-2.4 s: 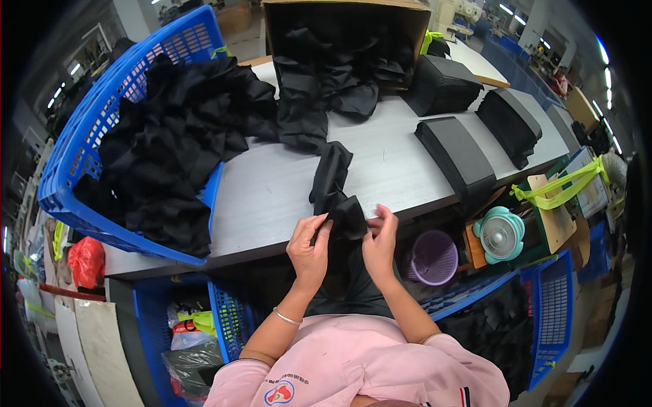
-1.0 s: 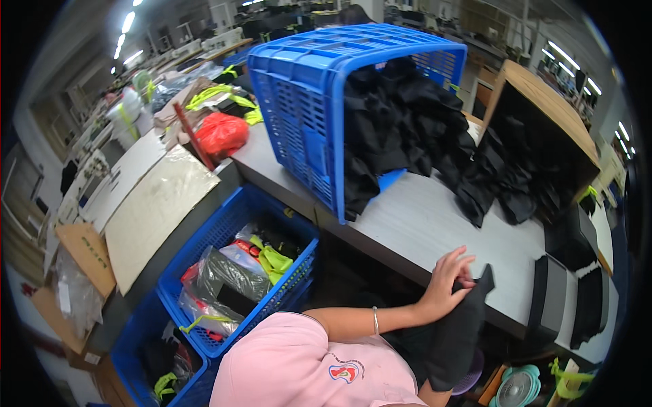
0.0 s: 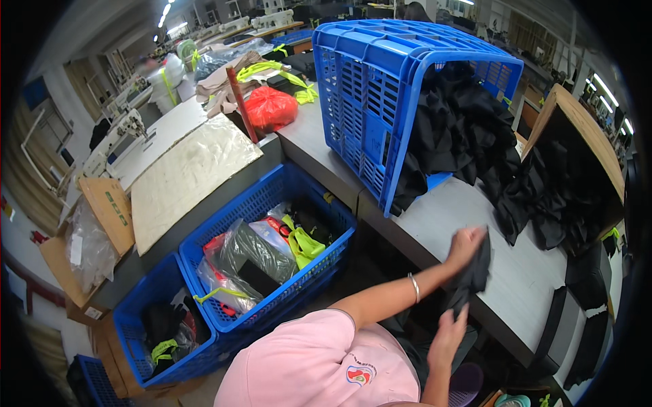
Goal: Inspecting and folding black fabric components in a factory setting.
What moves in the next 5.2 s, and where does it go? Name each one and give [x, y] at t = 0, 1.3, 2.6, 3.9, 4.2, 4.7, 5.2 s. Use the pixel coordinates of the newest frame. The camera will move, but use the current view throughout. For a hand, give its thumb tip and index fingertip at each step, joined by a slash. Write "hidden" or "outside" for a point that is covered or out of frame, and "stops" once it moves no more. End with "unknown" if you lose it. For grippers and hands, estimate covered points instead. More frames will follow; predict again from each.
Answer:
black fabric sleeve with strap loop: [472, 273] [449, 351] [459, 307] [462, 293] [467, 291] [499, 267] [505, 274]
left hand: [482, 230]/[476, 239] [473, 355]/[483, 356] [442, 303]/[455, 301] [447, 285]/[458, 289] [438, 276]/[453, 289] [456, 262]/[466, 267] [497, 247]/[499, 250]
right hand: [449, 313]/[453, 305] [414, 319]/[411, 312] [508, 307]/[496, 312] [485, 308]/[493, 301] [494, 313]/[501, 303] [527, 292]/[531, 289] [488, 306]/[493, 302]

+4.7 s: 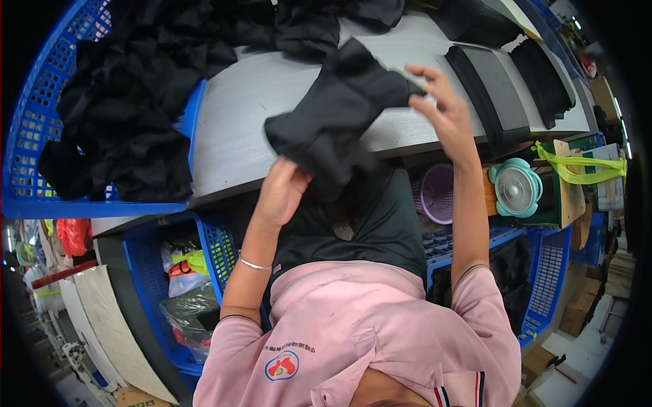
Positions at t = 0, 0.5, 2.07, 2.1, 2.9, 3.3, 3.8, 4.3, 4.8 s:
black fabric sleeve with strap loop: [338, 114] [359, 106] [353, 102] [350, 97] [350, 98] [355, 85] [362, 87] stops
dark gray rectangular insert panels: [497, 92] [497, 92] [497, 92] [497, 92] [497, 92] [497, 92] [494, 91] [385, 157] [367, 177]
left hand: [289, 156]/[308, 144] [315, 93]/[326, 88] [309, 116]/[313, 96] [305, 113]/[307, 94] [316, 122]/[326, 86] [359, 91]/[357, 86] [410, 170]/[413, 130] [362, 175]/[406, 153] [385, 176]/[388, 166]
right hand: [410, 103]/[412, 94] [379, 148]/[382, 136] [388, 133]/[394, 124] [413, 117]/[418, 111] [385, 136]/[390, 128] [481, 104]/[495, 97] [480, 96]/[485, 98] [397, 216]/[399, 212] [393, 216]/[411, 196]

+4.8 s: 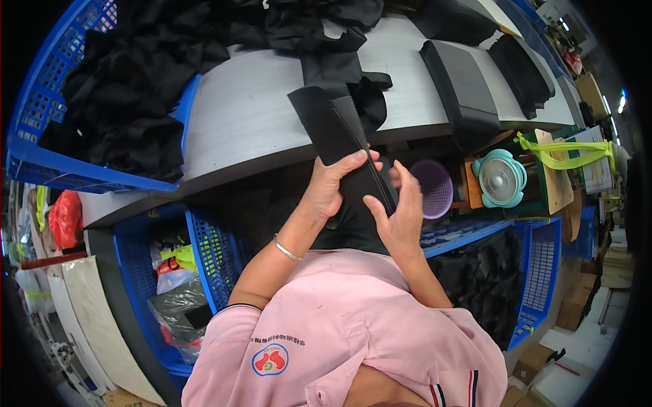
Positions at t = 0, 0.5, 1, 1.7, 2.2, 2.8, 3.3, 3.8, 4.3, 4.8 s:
black fabric sleeve with strap loop: [338, 73] [334, 72] [361, 81] [384, 109] [382, 113] [369, 109] [365, 102] [366, 101] [358, 105] [361, 115]
dark gray rectangular insert panels: [346, 153] [364, 166] hidden hidden hidden hidden hidden hidden hidden hidden
left hand: [363, 152]/[366, 146] [309, 127]/[316, 107] [370, 164]/[390, 158] [349, 167]/[365, 130] [355, 177]/[369, 136] [345, 175]/[349, 137] [327, 167]/[327, 140] [319, 167]/[322, 139] [347, 174]/[353, 164] [349, 200]/[353, 183]
right hand: [374, 193]/[390, 174] [379, 190]/[382, 167] [359, 143]/[363, 140] [397, 137]/[387, 124] [399, 139]/[386, 128] [389, 132]/[376, 120] [355, 138]/[355, 130] [345, 159]/[343, 146] [337, 161]/[334, 152] [344, 175]/[345, 169]

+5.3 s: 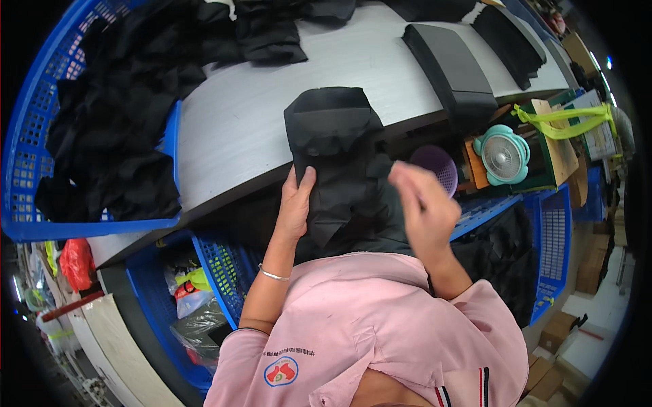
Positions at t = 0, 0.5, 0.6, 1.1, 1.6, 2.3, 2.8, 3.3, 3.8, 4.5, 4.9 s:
black fabric sleeve with strap loop: [336, 161] [347, 183] [350, 182] [334, 181] [335, 178] [335, 152] [379, 136] [495, 344] [520, 270] hidden hidden
black fabric sleeve with strap loop: [271, 39] [271, 39] [271, 39] [271, 39] [271, 39] [271, 39] [271, 39] [271, 39] [271, 39] [329, 63] [335, 107]
left hand: [311, 167]/[318, 154] [322, 179]/[333, 175] [335, 184]/[336, 177] [321, 179]/[322, 169] [309, 176]/[316, 168] [337, 129]/[350, 108] [344, 127]/[346, 97] [315, 123]/[316, 106] [328, 130]/[327, 111] [310, 109]/[304, 92] [328, 190]/[319, 168]
right hand: [394, 187]/[400, 168] [370, 169]/[367, 162] [372, 164]/[370, 160] [401, 171]/[386, 162] [361, 190]/[359, 190] [375, 169]/[366, 167] [408, 175]/[407, 167] [473, 348]/[476, 351] [511, 281]/[524, 279] [346, 139]/[362, 110] [353, 126]/[347, 116]

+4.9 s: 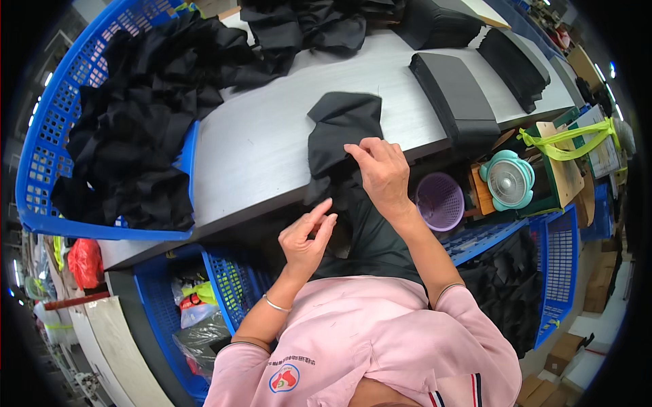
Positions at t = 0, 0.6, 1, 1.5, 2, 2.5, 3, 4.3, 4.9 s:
black fabric sleeve with strap loop: [342, 137] [353, 137] [342, 175] [398, 204] [408, 166] [386, 178] [331, 188] [384, 201] [328, 214]
left hand: [334, 216]/[327, 194] [369, 184]/[373, 178] [377, 222]/[376, 217] [403, 269]/[403, 256] [413, 256]/[410, 219] [369, 161]/[367, 163] [297, 116]/[306, 132] [348, 223]/[380, 202] [339, 186]/[332, 164]
right hand: [359, 156]/[353, 146] [361, 186]/[360, 177] [358, 159]/[345, 147] [373, 126]/[354, 117] [411, 106]/[393, 103] [361, 135]/[350, 129] [351, 234]/[342, 227] [354, 226]/[348, 219] [330, 262]/[322, 258]

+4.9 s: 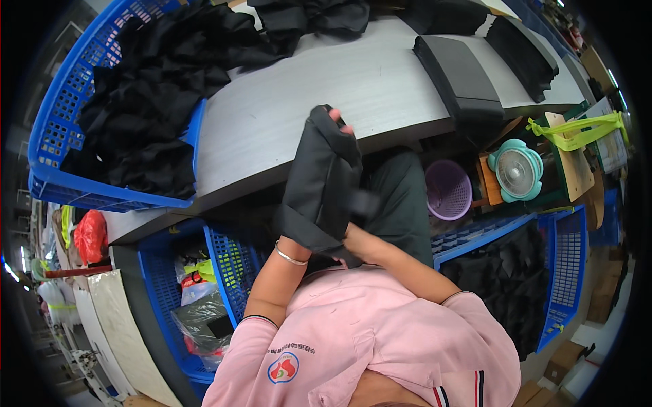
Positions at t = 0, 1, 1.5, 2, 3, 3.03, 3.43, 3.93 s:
black fabric sleeve with strap loop: [323, 183] [327, 186] [319, 169] [306, 147] [318, 108] [317, 108] [318, 106] [336, 101]
left hand: [337, 157]/[331, 136] [317, 181]/[322, 163] [315, 181]/[321, 162] [290, 178]/[294, 152] [323, 158]/[332, 148] [327, 160]/[335, 149] [325, 134]/[315, 125] [304, 118]/[318, 117]
right hand: [327, 237]/[320, 232] [392, 134]/[381, 134] [372, 151]/[375, 121] [388, 145]/[382, 140] [358, 143]/[357, 135] [359, 140]/[358, 133] [354, 141]/[365, 128] [378, 101]/[383, 100]

